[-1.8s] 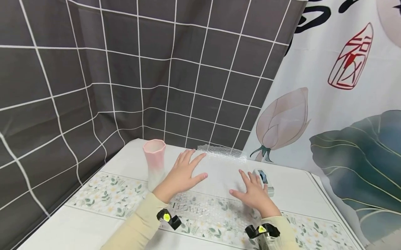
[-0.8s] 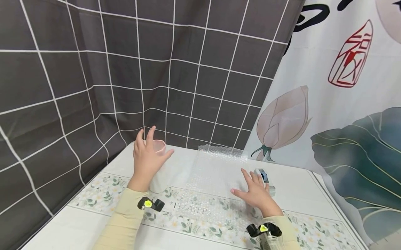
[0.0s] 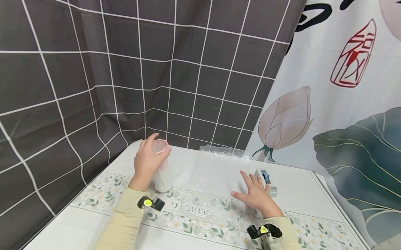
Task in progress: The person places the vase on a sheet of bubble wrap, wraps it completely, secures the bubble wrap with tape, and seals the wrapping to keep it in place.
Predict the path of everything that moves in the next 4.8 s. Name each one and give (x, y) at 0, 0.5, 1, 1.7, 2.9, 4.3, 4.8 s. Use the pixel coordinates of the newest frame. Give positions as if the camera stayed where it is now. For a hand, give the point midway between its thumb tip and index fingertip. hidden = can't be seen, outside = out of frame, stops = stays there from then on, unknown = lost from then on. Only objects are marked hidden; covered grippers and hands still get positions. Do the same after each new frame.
pink and white vase: (161, 166) (181, 165) (202, 172) (209, 177) (213, 179) (220, 197) (220, 202)
left hand: (165, 141) (178, 143) (195, 152) (204, 160) (213, 170) (218, 195) (219, 201)
right hand: (240, 182) (238, 181) (229, 181) (218, 188) (228, 188) (235, 202) (234, 209)

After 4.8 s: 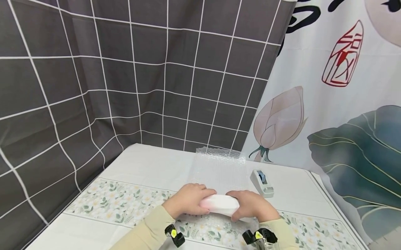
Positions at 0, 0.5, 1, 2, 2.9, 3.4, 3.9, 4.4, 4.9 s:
left hand: (216, 203) (216, 212) (214, 213) (215, 205) (222, 212) (219, 208) (216, 211) (218, 207) (216, 210)
right hand: (231, 210) (231, 212) (230, 213) (225, 208) (225, 206) (226, 206) (221, 210) (221, 210) (222, 214)

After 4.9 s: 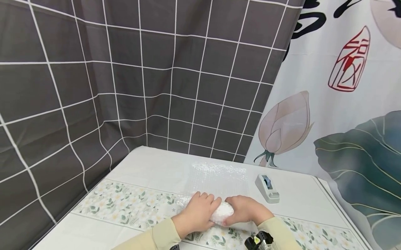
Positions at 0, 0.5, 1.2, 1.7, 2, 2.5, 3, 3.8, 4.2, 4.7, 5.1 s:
clear bubble wrap sheet: (218, 194) (217, 194) (216, 196) (217, 198) (217, 199) (216, 199) (216, 200) (218, 203) (215, 206) (215, 207) (216, 209)
left hand: (220, 213) (217, 212) (218, 211) (212, 211) (211, 211) (210, 214) (210, 209) (209, 208) (207, 212) (210, 210) (210, 210)
right hand: (227, 218) (227, 210) (228, 213) (229, 215) (229, 216) (231, 213) (232, 212) (233, 213) (229, 212) (229, 213) (229, 216)

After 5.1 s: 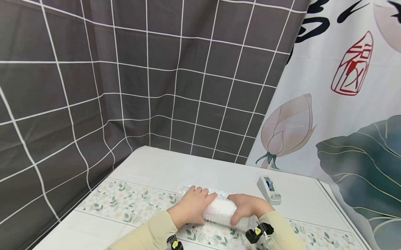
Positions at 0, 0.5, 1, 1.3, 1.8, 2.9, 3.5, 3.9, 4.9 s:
pink and white vase: (217, 210) (217, 210) (216, 210) (216, 209) (217, 209) (215, 209) (215, 208) (215, 207) (219, 198)
clear bubble wrap sheet: (218, 209) (218, 209) (216, 210) (217, 209) (218, 209) (216, 209) (216, 208) (215, 207) (220, 198)
left hand: (213, 210) (210, 211) (209, 213) (211, 208) (208, 207) (206, 209) (205, 210) (207, 209) (207, 190)
right hand: (231, 217) (232, 211) (232, 212) (232, 213) (231, 211) (229, 215) (227, 210) (227, 208) (271, 184)

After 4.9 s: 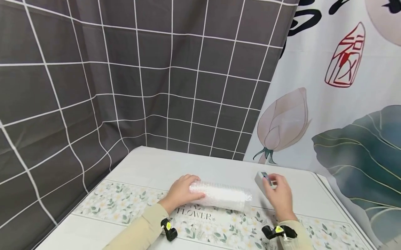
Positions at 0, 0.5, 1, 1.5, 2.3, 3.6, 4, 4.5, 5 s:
pink and white vase: (216, 195) (219, 190) stops
clear bubble wrap sheet: (217, 195) (221, 190) stops
left hand: (205, 188) (209, 183) (211, 182) stops
right hand: (267, 179) (276, 189) (275, 190) (281, 187) (274, 189) (284, 191) (282, 198) (281, 199) (279, 199)

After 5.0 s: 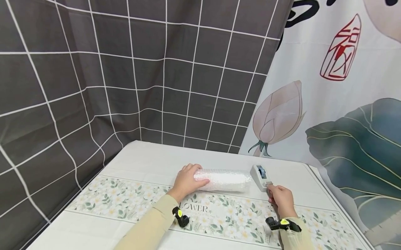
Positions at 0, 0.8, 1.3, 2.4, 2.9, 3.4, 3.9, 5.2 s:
piece of clear tape: (268, 184) (266, 187) (246, 184) (220, 184) (220, 184) (220, 185) (220, 184) hidden
left hand: (208, 175) (210, 173) (216, 172) (219, 172) (220, 173) (220, 173) (220, 173) (220, 180)
right hand: (274, 191) (273, 184) (250, 183) (222, 186) (220, 190) (222, 192) (224, 193) (233, 177)

